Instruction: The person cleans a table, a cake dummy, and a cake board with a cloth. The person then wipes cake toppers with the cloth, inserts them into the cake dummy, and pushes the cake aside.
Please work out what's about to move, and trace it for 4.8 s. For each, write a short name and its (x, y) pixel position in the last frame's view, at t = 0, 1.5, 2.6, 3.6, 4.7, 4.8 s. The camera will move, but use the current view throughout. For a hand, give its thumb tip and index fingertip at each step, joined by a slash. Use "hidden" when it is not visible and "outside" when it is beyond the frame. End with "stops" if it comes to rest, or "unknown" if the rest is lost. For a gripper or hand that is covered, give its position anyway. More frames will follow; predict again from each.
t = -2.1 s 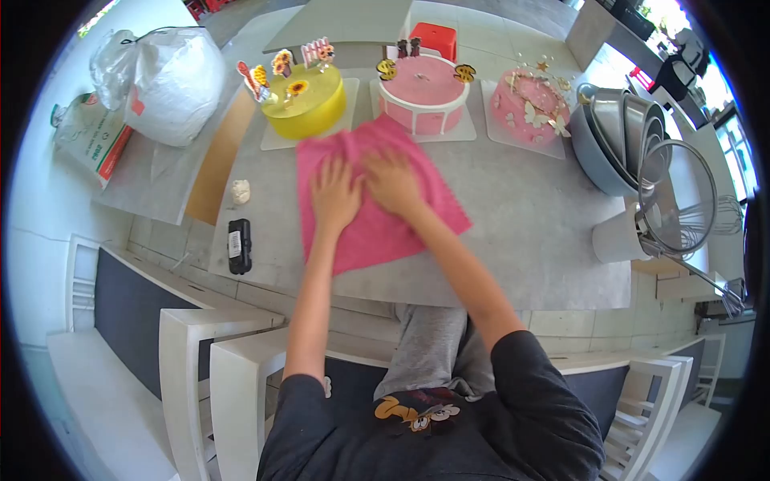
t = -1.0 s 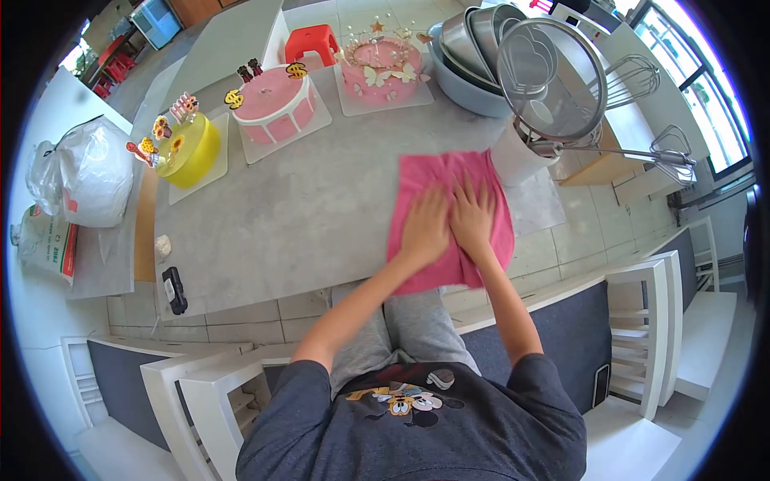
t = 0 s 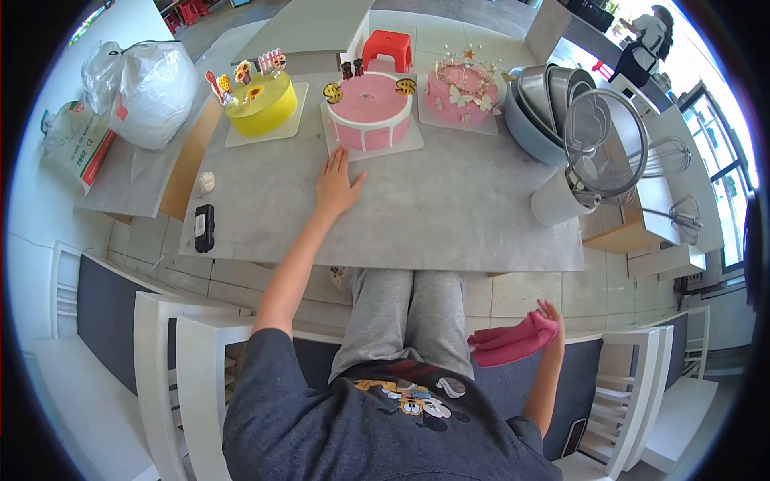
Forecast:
pink cloth: (515, 340) (252, 188) stops
pink and white cake dummy on square board: (372, 112) (406, 190) stops
gold dollar sign topper: (333, 93) (373, 164) hidden (328, 201) stops
gold dollar sign topper: (405, 87) (405, 87) (534, 142) (481, 192) stops
pair of dark brown figure toppers: (353, 69) (353, 69) (353, 69) (321, 149) (322, 188) (322, 188)
gold heart topper: (507, 77) (507, 77) (507, 77) (513, 82) (468, 206) (468, 206)
gold heart topper: hidden hidden hidden (447, 48) (478, 44) (482, 45)
left hand: (363, 174)/(343, 149) (374, 178)/(364, 161) (377, 152)/(363, 136) (313, 131)/(310, 132) (483, 63)/(483, 58) (487, 64)/(488, 60)
right hand: (546, 305)/(542, 299) (453, 477)/outside (518, 159)/(519, 159) (502, 82)/(509, 85) (499, 201)/(502, 201) (501, 200)/(503, 200)

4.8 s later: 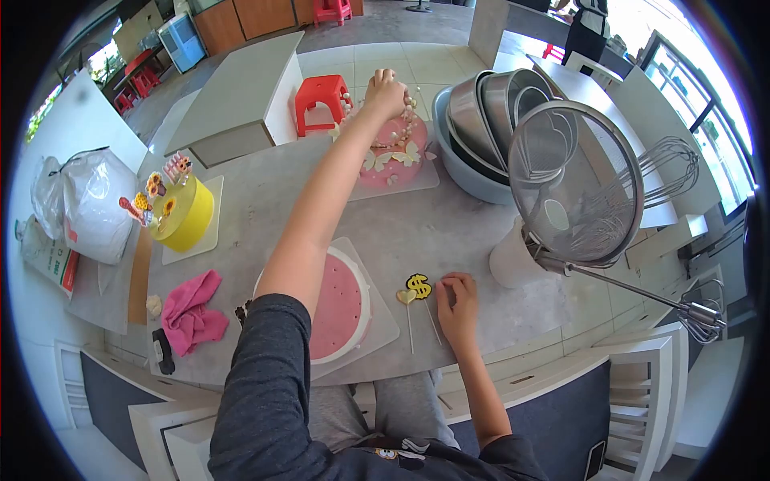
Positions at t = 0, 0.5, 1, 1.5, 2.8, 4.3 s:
pink cloth: (191, 313) (191, 313) (191, 313) (191, 313) (191, 313) (446, 250)
pink and white cake dummy on square board: (336, 307) (336, 307) (336, 307) (336, 307) (324, 319) (325, 317)
gold heart topper: (392, 77) (359, 55) (232, 323) (207, 309) (185, 470) (185, 470)
gold star topper: (376, 93) (376, 93) (376, 93) (377, 94) (394, 356) (394, 356)
left hand: (401, 102)/(401, 95) (357, 66)/(350, 55) (245, 328)/(237, 321) (241, 321)/(231, 305) (271, 326)/(257, 303) (260, 333)/(263, 324)
right hand: (442, 286)/(446, 285) (444, 286)/(447, 286) (383, 90)/(390, 84) (378, 97)/(383, 88) (322, 350)/(309, 325) (394, 314)/(401, 291)

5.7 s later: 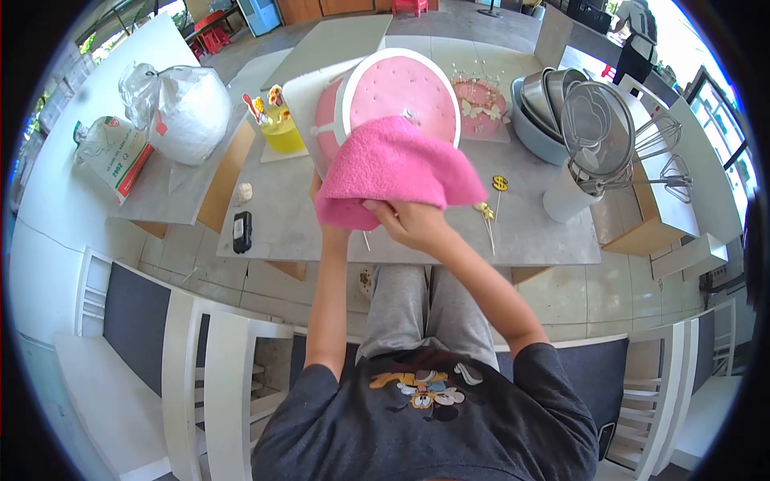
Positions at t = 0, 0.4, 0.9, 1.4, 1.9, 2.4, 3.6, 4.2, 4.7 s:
pink cloth: (395, 170) (398, 160) (395, 155) (404, 167) (484, 99) (394, 153) (445, 170) (408, 173) (347, 124)
pink and white cake dummy on square board: (387, 106) (387, 101) (390, 97) (401, 103) (395, 102) (403, 85) (402, 107) (407, 107) (419, 119)
left hand: (337, 168)/(338, 151) (332, 170)/(343, 158) (339, 176)/(345, 162) (365, 179)/(362, 161) (333, 152)/(335, 136) (351, 138)/(348, 124) (359, 152)/(358, 137) (376, 161)/(374, 140) (391, 192)/(372, 175)
right hand: (377, 187)/(378, 151) (379, 185)/(378, 153) (368, 196)/(365, 169) (364, 181)/(366, 153) (476, 97)/(453, 86) (380, 165)/(374, 143) (453, 142)/(435, 133) (414, 173)/(414, 151) (335, 149)/(344, 121)

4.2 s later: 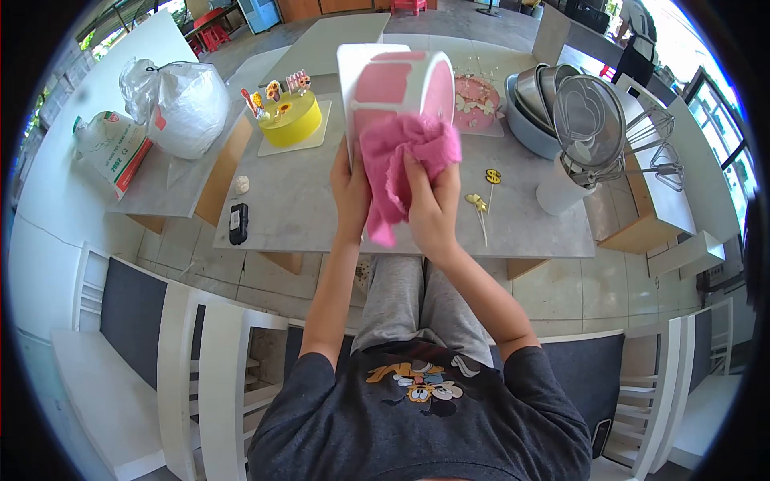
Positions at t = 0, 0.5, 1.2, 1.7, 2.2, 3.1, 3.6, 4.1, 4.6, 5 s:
pink cloth: (399, 162) (344, 113) (440, 46) (490, 146) (527, 157) (509, 94) (474, 178) (426, 134) (406, 130) (438, 120)
pink and white cake dummy on square board: (397, 96) (411, 112) (416, 155) (409, 105) (436, 110) (418, 160) (380, 106) (362, 103) (467, 123) (389, 151)
left hand: (367, 149)/(366, 129) (384, 183)/(366, 166) (341, 181)/(348, 161) (350, 153)/(354, 138) (385, 171)/(382, 148) (321, 143)/(353, 131) (295, 134)/(319, 118) (293, 146)/(322, 120) (344, 150)/(351, 138) (342, 147)/(339, 132)
right hand: (401, 157)/(403, 137) (327, 135)/(336, 109) (462, 73)/(444, 65) (475, 169)/(474, 160) (517, 138)/(509, 125) (492, 132)/(481, 124) (536, 154)/(512, 145) (414, 153)/(415, 117) (397, 144)/(395, 112) (445, 89)/(433, 80)

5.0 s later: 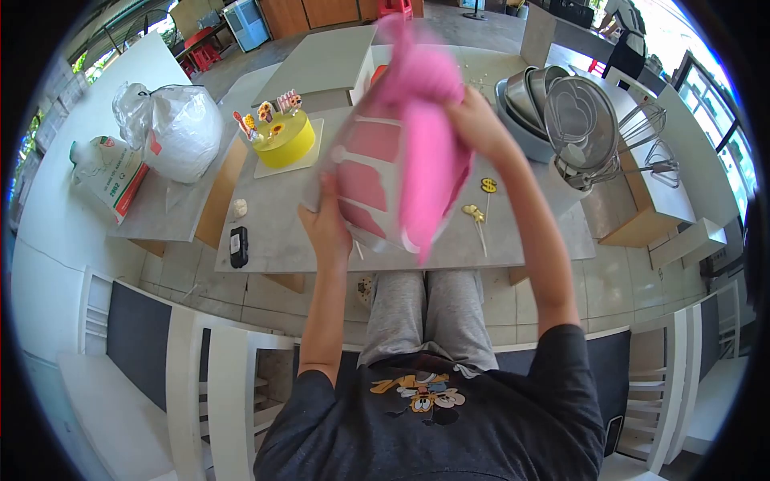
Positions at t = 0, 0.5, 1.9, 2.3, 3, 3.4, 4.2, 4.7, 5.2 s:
pink cloth: (427, 138) (425, 204) (380, 159) (430, 134) (467, 125) (493, 129) (415, 164) (398, 122) (431, 139)
pink and white cake dummy on square board: (380, 174) (408, 127) (425, 151) (372, 137) (394, 138) (415, 141) (417, 144) (423, 187) (364, 146)
left hand: (333, 175)/(329, 158) (369, 176)/(364, 151) (343, 184)/(342, 172) (328, 176)/(329, 162) (408, 195)/(428, 177) (349, 182)/(315, 136) (377, 168)/(362, 139) (382, 196)/(364, 161) (346, 191)/(323, 157)
right hand: (433, 106)/(420, 97) (410, 160)/(396, 150) (384, 180)/(377, 148) (433, 109)/(408, 117) (477, 105)/(480, 96) (514, 110)/(513, 110) (396, 206)/(408, 179) (376, 142)/(382, 115) (411, 134)/(414, 122)

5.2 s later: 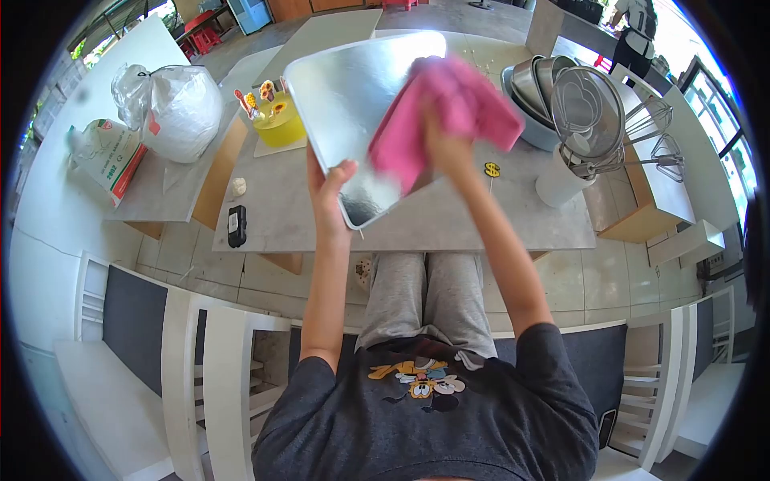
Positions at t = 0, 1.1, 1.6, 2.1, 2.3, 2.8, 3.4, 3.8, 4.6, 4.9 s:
pink cloth: (439, 117) (463, 85) (468, 156) (398, 53) (402, 88) (396, 74) (384, 112) (424, 72) (410, 156) (419, 123)
pink and white cake dummy on square board: (371, 120) (418, 154) (378, 132) (410, 158) (406, 158) (395, 158) (381, 112) (362, 115) (376, 106) (366, 97)
left hand: (352, 165)/(328, 131) (362, 123)/(365, 107) (320, 132)/(328, 123) (329, 142)/(338, 130) (323, 142)/(338, 131) (324, 143)/(335, 128) (318, 135)/(328, 116) (316, 146)/(328, 118) (292, 157)/(311, 127) (281, 147)/(296, 119)
right hand: (419, 111)/(422, 100) (435, 78)/(440, 72) (443, 122)/(434, 122) (409, 48)/(419, 53) (417, 98)/(439, 73) (376, 111)/(385, 72) (371, 133)/(379, 107) (379, 110)/(381, 75) (403, 160)/(401, 139) (401, 141)/(403, 117)

